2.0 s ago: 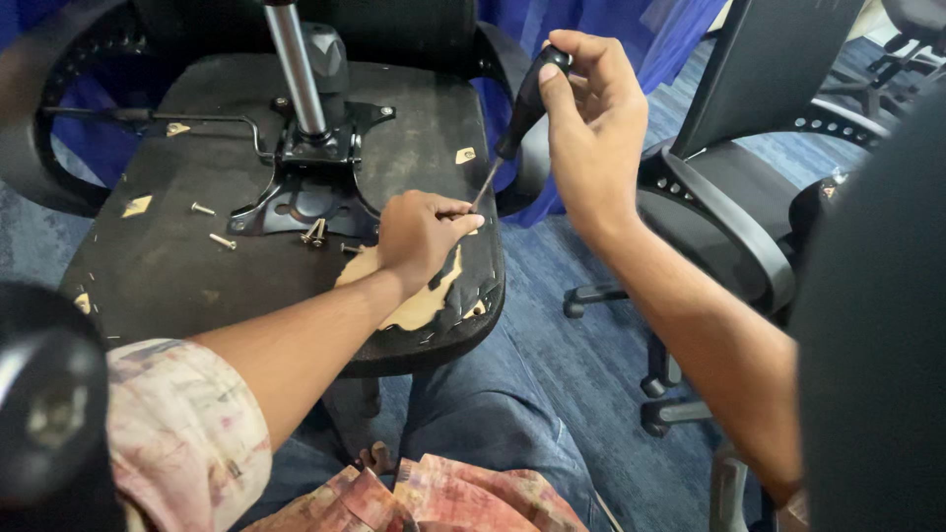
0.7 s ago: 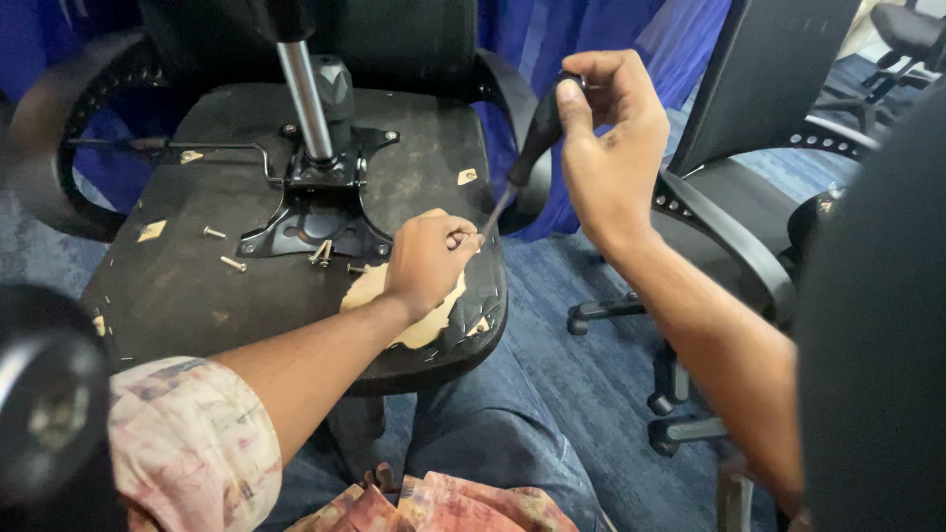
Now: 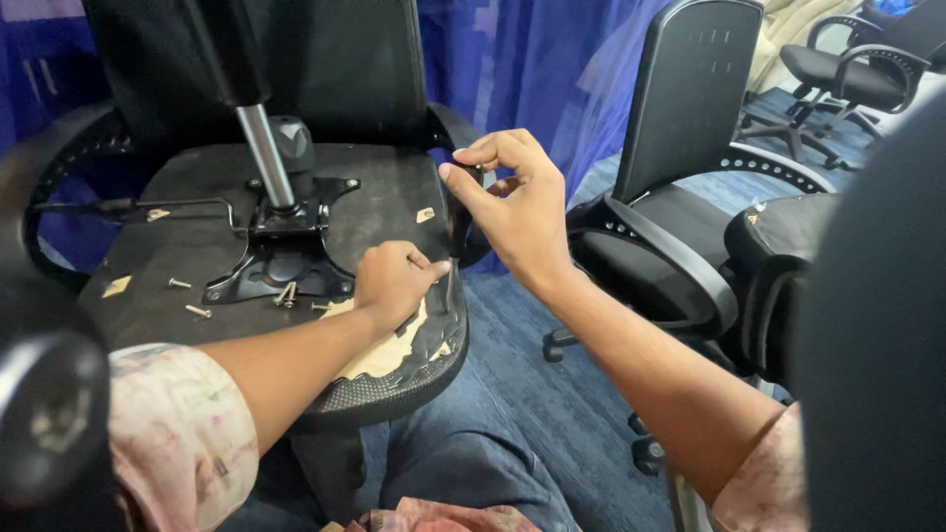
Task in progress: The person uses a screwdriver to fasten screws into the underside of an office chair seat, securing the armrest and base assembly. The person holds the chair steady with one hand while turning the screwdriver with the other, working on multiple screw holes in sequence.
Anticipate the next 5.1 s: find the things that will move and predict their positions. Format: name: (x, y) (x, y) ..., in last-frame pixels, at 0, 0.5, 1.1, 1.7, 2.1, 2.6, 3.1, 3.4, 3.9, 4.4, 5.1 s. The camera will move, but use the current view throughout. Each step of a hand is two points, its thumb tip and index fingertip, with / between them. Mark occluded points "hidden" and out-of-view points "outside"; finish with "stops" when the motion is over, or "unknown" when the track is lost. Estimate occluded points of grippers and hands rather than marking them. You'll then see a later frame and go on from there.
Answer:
left hand: (444, 269)/(425, 275) (449, 269)/(439, 266) (451, 268)/(452, 265) (452, 271)/(446, 271) (464, 268)/(446, 253) (461, 257)/(437, 281) (460, 268)/(432, 274) (450, 267)/(460, 262) (468, 259)/(455, 259) (457, 267)/(436, 273) (460, 274)/(468, 256)
right hand: (447, 168)/(461, 161) (446, 174)/(464, 174) (459, 176)/(470, 169) (480, 166)/(477, 161) (478, 159)/(479, 155) (466, 170)/(466, 160) (466, 169)/(481, 151) (456, 174)/(480, 166) (465, 169)/(483, 168) (466, 174)/(481, 172) (478, 162)/(483, 158)

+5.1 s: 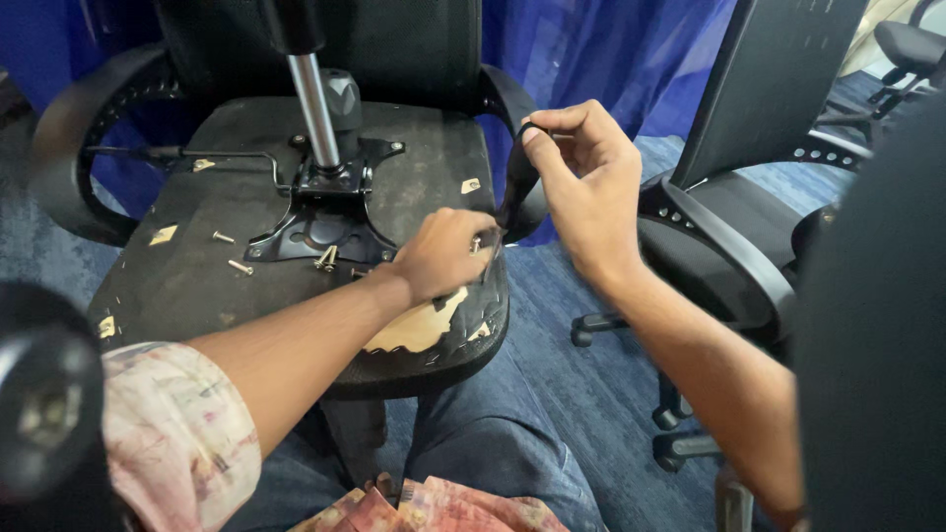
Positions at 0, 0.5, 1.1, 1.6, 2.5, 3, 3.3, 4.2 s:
left hand: (489, 250)/(497, 232) (489, 245)/(474, 246) (484, 243)/(469, 243) (481, 246)/(474, 241) (491, 246)/(470, 239) (479, 242)/(489, 226) (492, 232)/(463, 240) (485, 246)/(472, 239)
right hand: (527, 130)/(533, 125) (522, 134)/(530, 126) (519, 139)/(522, 131) (504, 148)/(524, 136) (512, 150)/(535, 135) (532, 137)/(545, 126) (526, 130)/(539, 133) (518, 134)/(532, 127)

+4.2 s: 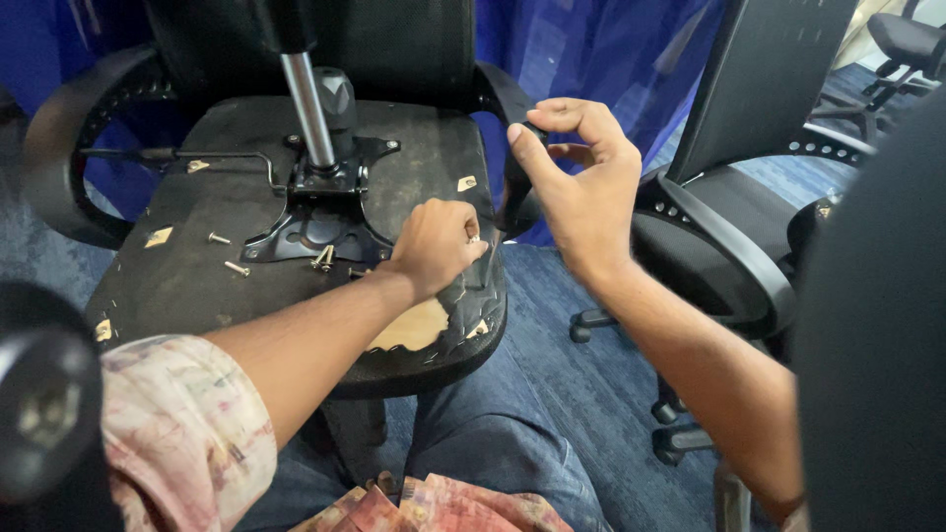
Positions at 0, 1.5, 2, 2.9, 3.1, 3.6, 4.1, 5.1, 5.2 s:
black-handled screwdriver: (511, 195) (512, 198) (508, 197) (508, 204) (508, 205) (504, 194) (492, 178) (489, 165) (486, 164)
worn chair seat with metal mechanism and gas lift: (312, 233) (312, 233) (312, 233) (321, 239) (321, 243) (309, 245) (290, 241) (264, 237) (261, 236)
black mesh-back office chair: (318, 93) (318, 93) (318, 93) (326, 99) (329, 103) (342, 107) (370, 111) (417, 124) (425, 126)
small metal screw: hidden (448, 257) (417, 236) (263, 272) stops
left hand: (486, 243)/(472, 237) (463, 262)/(465, 242) (422, 241)/(434, 237) (435, 294)/(428, 286) (445, 314)/(437, 282) (410, 328)/(411, 301) (372, 325)/(344, 319) (420, 279)/(407, 332) (397, 283)/(391, 338)
right hand: (518, 131)/(533, 125) (509, 136)/(526, 133) (496, 158)/(524, 125) (493, 164)/(518, 129) (490, 165)/(514, 130) (494, 150)/(518, 113) (488, 139)/(517, 101) (492, 123)/(523, 88) (490, 123)/(521, 89)

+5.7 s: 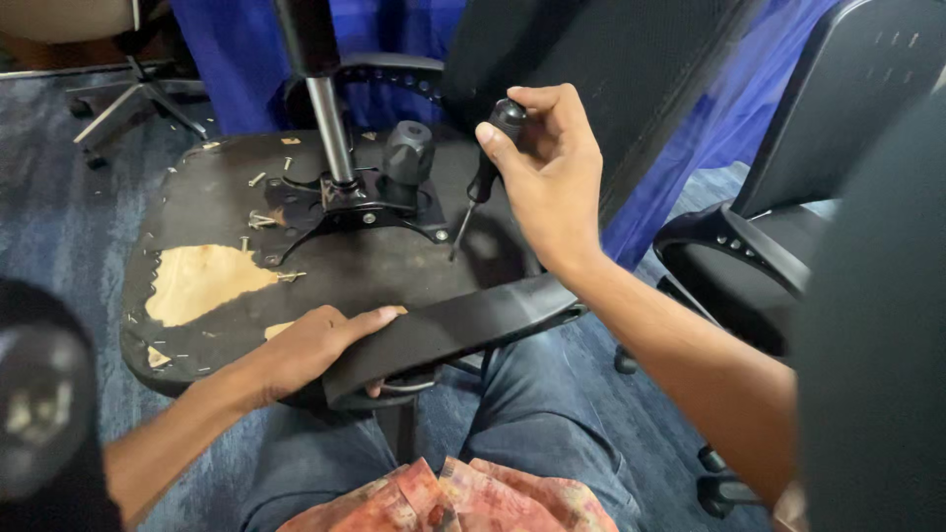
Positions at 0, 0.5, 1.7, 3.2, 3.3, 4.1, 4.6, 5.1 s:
black-handled screwdriver: (485, 174) (488, 145) (462, 144) (466, 141) (464, 145) (459, 146) (462, 159) (461, 148)
black mesh-back office chair: (480, 163) (483, 202) stops
left hand: (387, 312)/(393, 369) (431, 243)/(439, 208) (460, 210)/(456, 212) (457, 228)/(448, 222) stops
right hand: (484, 134)/(512, 106) (485, 114)/(500, 79) (464, 106)/(461, 78) (466, 89)/(473, 62) (464, 97)/(464, 77) (459, 94)/(458, 85) (447, 100)/(465, 95) (460, 95)/(462, 62)

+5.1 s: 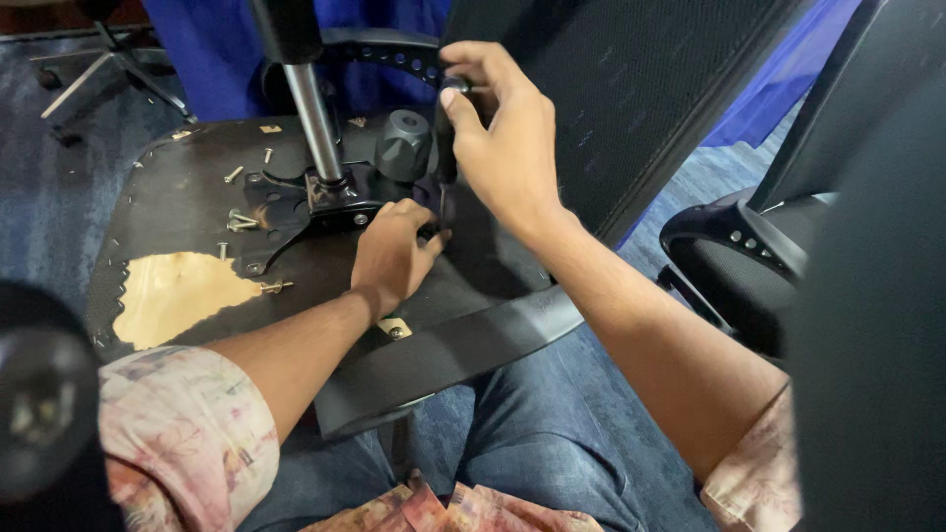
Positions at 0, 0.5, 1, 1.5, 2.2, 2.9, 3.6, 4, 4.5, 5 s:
right hand: (445, 91)/(447, 51) (436, 104)/(436, 83) (436, 100)/(457, 97) (432, 98)/(447, 85) (442, 98)/(445, 75) (432, 91)/(448, 86) (445, 86)/(443, 62) (439, 88)/(439, 66) (441, 89)/(441, 70) (432, 96)/(453, 86)

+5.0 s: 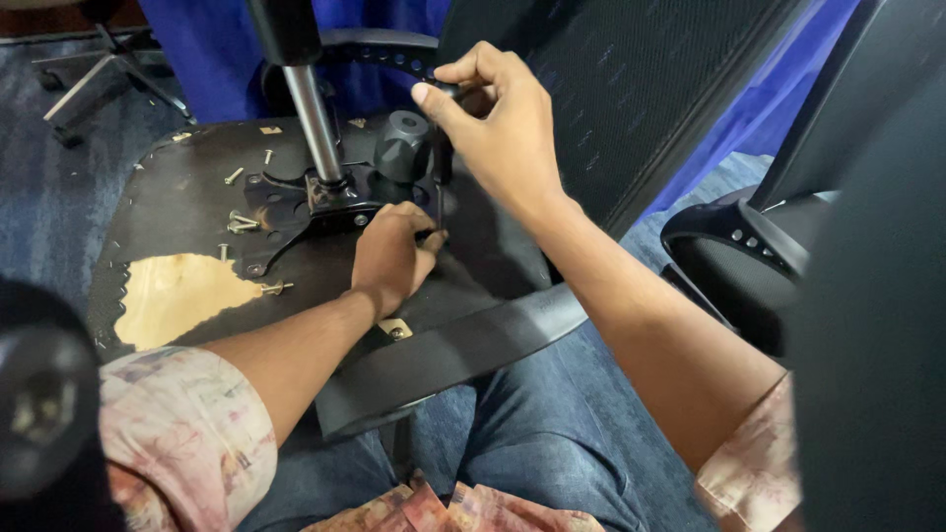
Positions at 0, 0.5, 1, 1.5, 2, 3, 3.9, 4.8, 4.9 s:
right hand: (429, 97)/(449, 87) (423, 96)/(435, 84) (440, 89)/(440, 73) (427, 90)/(437, 71) (422, 92)/(449, 88) (439, 83)/(441, 47) (439, 93)/(440, 74) (423, 89)/(428, 72) (412, 95)/(433, 84)

